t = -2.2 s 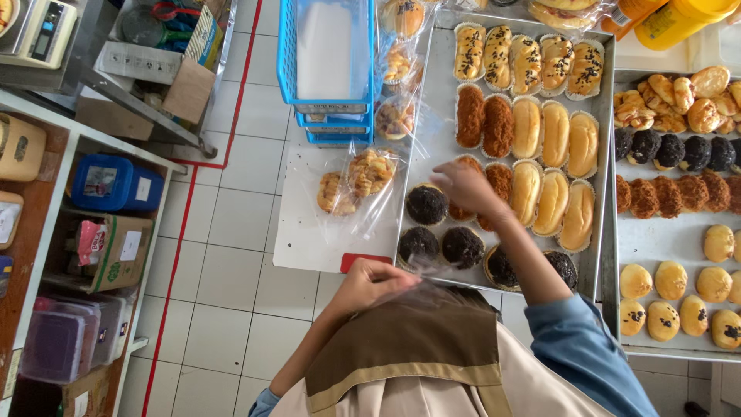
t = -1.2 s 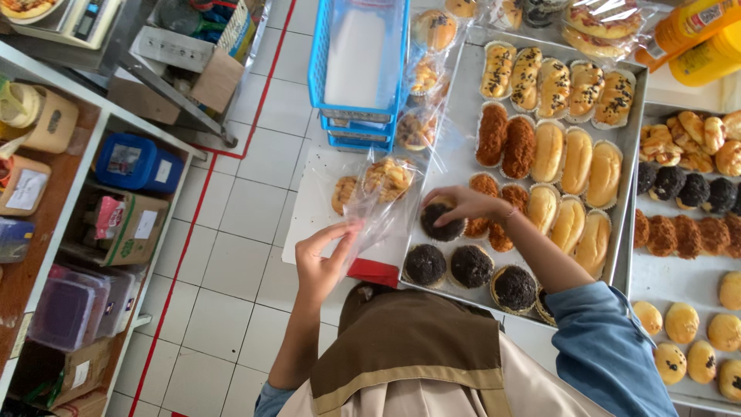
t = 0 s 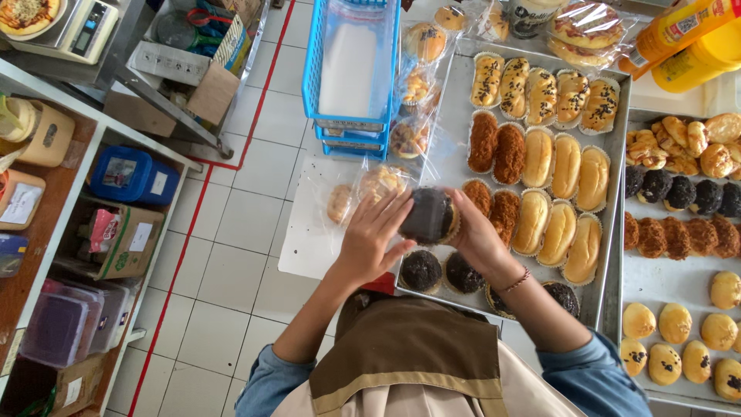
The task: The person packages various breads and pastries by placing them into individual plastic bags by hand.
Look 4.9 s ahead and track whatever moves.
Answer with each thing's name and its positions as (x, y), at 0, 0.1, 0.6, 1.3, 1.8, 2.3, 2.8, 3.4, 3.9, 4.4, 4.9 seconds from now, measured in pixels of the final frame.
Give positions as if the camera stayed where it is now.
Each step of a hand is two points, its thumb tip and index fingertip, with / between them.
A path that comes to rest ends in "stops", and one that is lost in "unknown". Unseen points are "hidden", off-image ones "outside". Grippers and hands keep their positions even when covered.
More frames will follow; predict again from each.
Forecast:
round chocolate-topped bun: (428, 217) (429, 216) (426, 209) (441, 211) (375, 199) (301, 244) (322, 250) stops
clear plastic bag: (388, 203) (395, 199) (420, 197) (434, 209) (375, 209) (302, 251) (319, 247) stops
clear plastic bag: hidden hidden hidden hidden hidden hidden hidden (353, 43) (466, 185) (444, 201) (418, 237)
left hand: (412, 241)/(408, 204) (416, 232)/(419, 199) (411, 203)/(395, 173) (408, 210)/(415, 175) (380, 225)/(386, 191) (302, 249)/(286, 232) (330, 174)/(310, 158) (363, 50)/(359, 30) (374, 243)/(423, 222) (413, 221)/(413, 216) (419, 241)/(421, 227)
right hand: (458, 192)/(428, 194) (458, 197)/(437, 188) (455, 215)/(454, 187) (428, 233)/(461, 200) (380, 237)/(401, 202) (374, 268)/(363, 248) (454, 219)/(456, 206) (483, 228)/(481, 211) (475, 200)/(472, 205) (472, 204)/(493, 187) (422, 251)/(425, 240)

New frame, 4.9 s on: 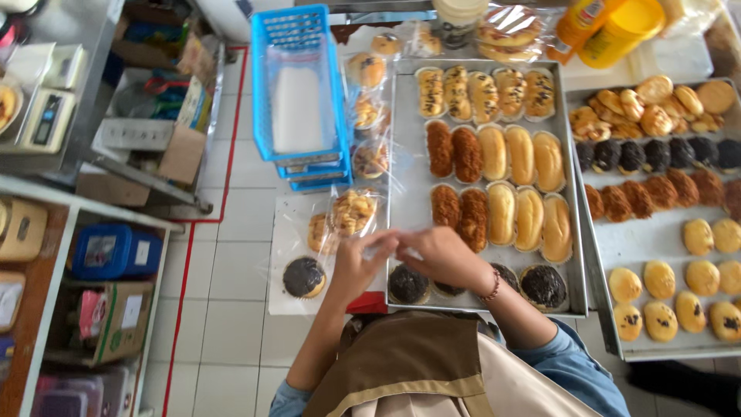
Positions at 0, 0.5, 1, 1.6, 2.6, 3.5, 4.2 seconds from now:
round chocolate-topped bun: (408, 283) (408, 283) (408, 283) (418, 277) (432, 205) (415, 218) (376, 201)
clear plastic bag: (394, 241) (420, 270) (370, 228) (369, 217) (366, 221) (381, 200) (374, 200)
left hand: (395, 244)/(395, 232) (407, 262)/(410, 247) (359, 225)/(361, 222) (352, 224)/(354, 221) (367, 220)/(371, 213) (374, 223)/(315, 221) (388, 225)/(374, 202)
right hand: (400, 253)/(400, 243) (402, 297)/(392, 281) (399, 263)/(413, 266) (413, 278)/(397, 270) (447, 197)/(441, 183) (434, 213)/(428, 195) (395, 232)/(408, 202)

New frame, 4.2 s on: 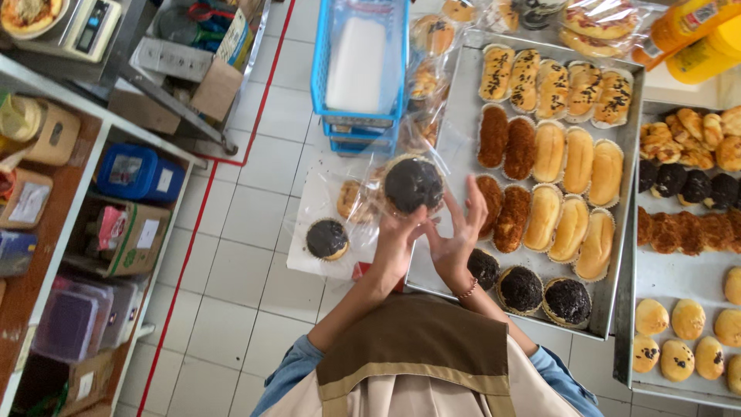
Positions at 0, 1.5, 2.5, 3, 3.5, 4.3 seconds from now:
round chocolate-topped bun: (412, 185) (353, 243) (399, 202) (427, 196) (451, 190) (451, 190)
clear plastic bag: (410, 183) (364, 247) (404, 205) (429, 196) (448, 188) (448, 188)
left hand: (421, 212)/(408, 185) (335, 227)/(293, 214) (316, 225)/(293, 213) (341, 162)/(312, 141) (384, 62)/(368, 33) (365, 231)/(432, 224)
right hand: (424, 219)/(446, 192) (398, 251)/(399, 245) (429, 184)/(418, 203) (456, 179)/(444, 179) (443, 202)/(419, 206) (458, 210)/(455, 204)

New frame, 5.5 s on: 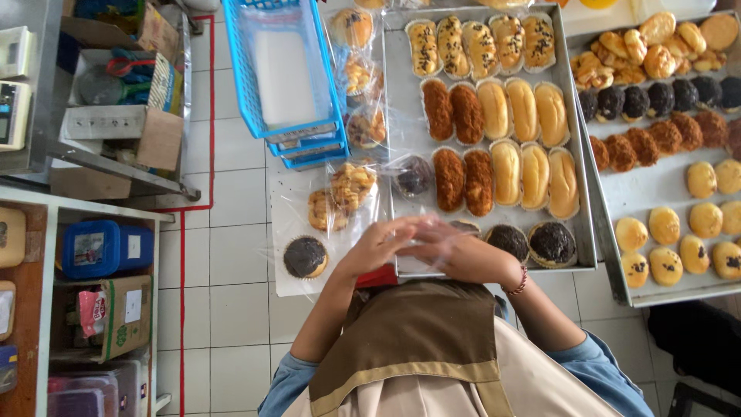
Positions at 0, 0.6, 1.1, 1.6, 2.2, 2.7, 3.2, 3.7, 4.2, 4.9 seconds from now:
round chocolate-topped bun: (464, 231) (454, 236) (418, 252) (474, 205) (479, 191) (448, 231) (459, 214) (434, 199) (422, 199) (403, 205)
clear plastic bag: (419, 237) (387, 204) (373, 202) (383, 197) (412, 192) (426, 221) (422, 195) (417, 193) (414, 198) (407, 213)
left hand: (410, 232)/(433, 233) (382, 210)/(385, 206) (371, 212)/(375, 205) (377, 213)/(382, 206) (403, 212)/(408, 205) (431, 237)/(428, 209) (408, 221)/(347, 223) (402, 195)/(393, 173) (407, 197)/(410, 185) (394, 212)/(401, 199)
right hand: (425, 264)/(401, 251) (435, 254)/(472, 212) (416, 238)/(425, 230) (492, 198)/(473, 182) (487, 184)/(486, 159) (448, 225)/(458, 194) (470, 208)/(468, 189) (437, 238)/(459, 194) (426, 226)/(441, 197) (503, 163)/(499, 151)

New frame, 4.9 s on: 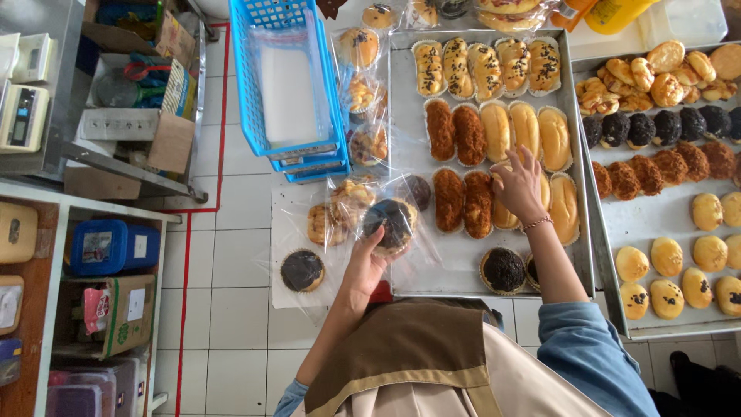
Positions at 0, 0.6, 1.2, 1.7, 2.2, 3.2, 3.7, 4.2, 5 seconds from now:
round chocolate-topped bun: (389, 225) (381, 224) (379, 224) (383, 222) (387, 213) (419, 86) (369, 97) (404, 118) (404, 118)
clear plastic bag: (394, 232) (387, 230) (383, 230) (385, 225) (388, 218) (422, 87) (367, 97) (401, 119) (401, 119)
left hand: (380, 231)/(389, 217) (372, 232)/(384, 219) (367, 234)/(377, 220) (363, 227)/(386, 214) (370, 221)/(389, 215) (329, 238)/(354, 234) (312, 210)/(313, 201) (299, 89)/(283, 66) (237, 55)/(230, 53)
right hand: (497, 183)/(493, 171) (496, 183)/(495, 175) (446, 193)/(446, 190) (458, 258)/(459, 253) (403, 236)/(395, 222) (432, 57)/(423, 58) (359, 105)/(356, 76) (443, 138)/(443, 118) (425, 185)/(424, 166)

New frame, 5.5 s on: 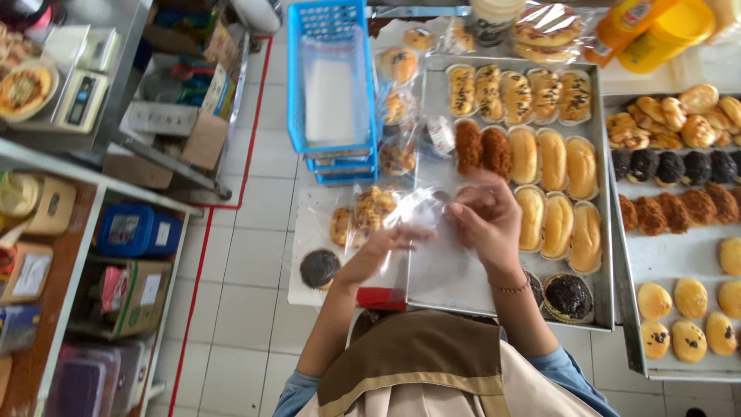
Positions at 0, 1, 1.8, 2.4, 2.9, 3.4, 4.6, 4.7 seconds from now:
round chocolate-topped bun: (530, 290) (530, 290) (530, 290) (504, 280) (487, 289) (466, 274) (450, 220) (462, 189)
clear plastic bag: (417, 211) (473, 285) (450, 278) (435, 274) (447, 266) (434, 242) (450, 216) (461, 187)
left hand: (405, 247)/(424, 237) (473, 270)/(474, 265) (428, 279)/(431, 275) (411, 267)/(416, 261) (430, 263)/(433, 258) (452, 257)/(412, 250) (420, 204)/(451, 217) (401, 191)/(429, 193)
right hand: (458, 204)/(469, 179) (472, 307)/(464, 289) (500, 290)/(533, 253) (486, 298)/(520, 251) (479, 317)/(495, 234) (450, 280)/(477, 235) (453, 226)/(470, 200) (460, 185)/(475, 157)

